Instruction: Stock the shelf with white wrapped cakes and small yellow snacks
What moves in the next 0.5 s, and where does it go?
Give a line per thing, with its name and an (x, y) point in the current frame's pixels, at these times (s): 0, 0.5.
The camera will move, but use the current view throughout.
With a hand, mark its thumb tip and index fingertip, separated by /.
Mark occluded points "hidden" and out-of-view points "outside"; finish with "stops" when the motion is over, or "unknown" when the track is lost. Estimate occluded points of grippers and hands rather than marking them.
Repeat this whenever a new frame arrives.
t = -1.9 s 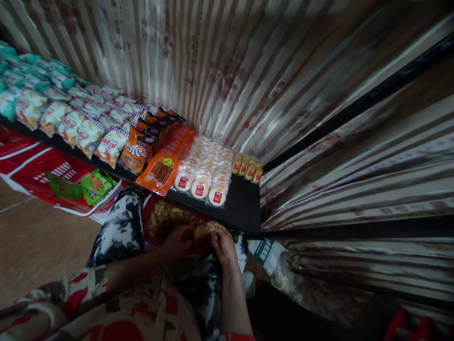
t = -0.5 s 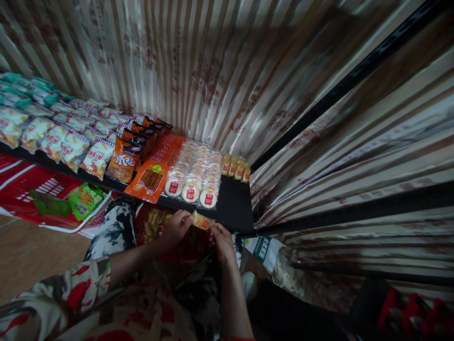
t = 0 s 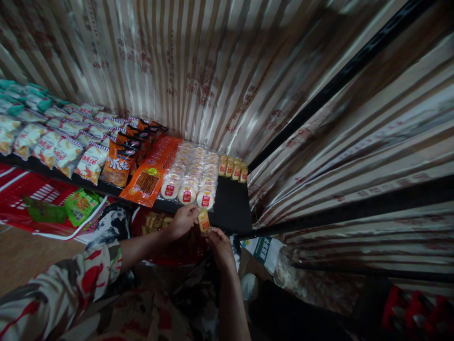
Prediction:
small yellow snack packet: (204, 222) (215, 219)
left hand: (200, 210)/(200, 215) (216, 206)/(216, 212)
right hand: (208, 230)/(208, 230) (216, 226)/(217, 220)

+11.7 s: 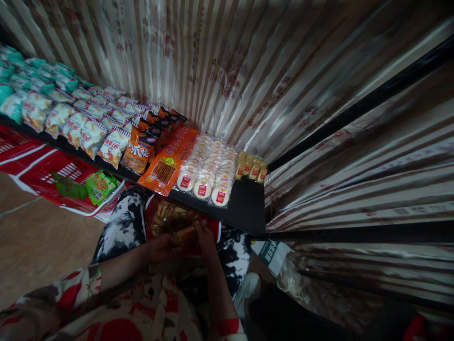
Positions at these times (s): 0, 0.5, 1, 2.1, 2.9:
small yellow snack packet: (185, 234) (193, 231) (209, 224) (240, 216) (252, 203)
right hand: (196, 222)/(192, 225) (205, 224)/(200, 225) (221, 228)/(213, 229) (240, 224)/(236, 222) (252, 213)/(249, 211)

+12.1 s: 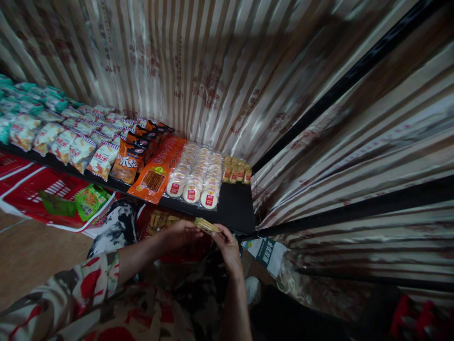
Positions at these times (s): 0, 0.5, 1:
small yellow snack packet: (206, 226) (219, 223) (226, 219)
left hand: (198, 226)/(200, 225) (212, 215)/(213, 215) (225, 217)/(224, 211)
right hand: (212, 232)/(213, 227) (223, 233)/(224, 227) (224, 228)/(228, 225)

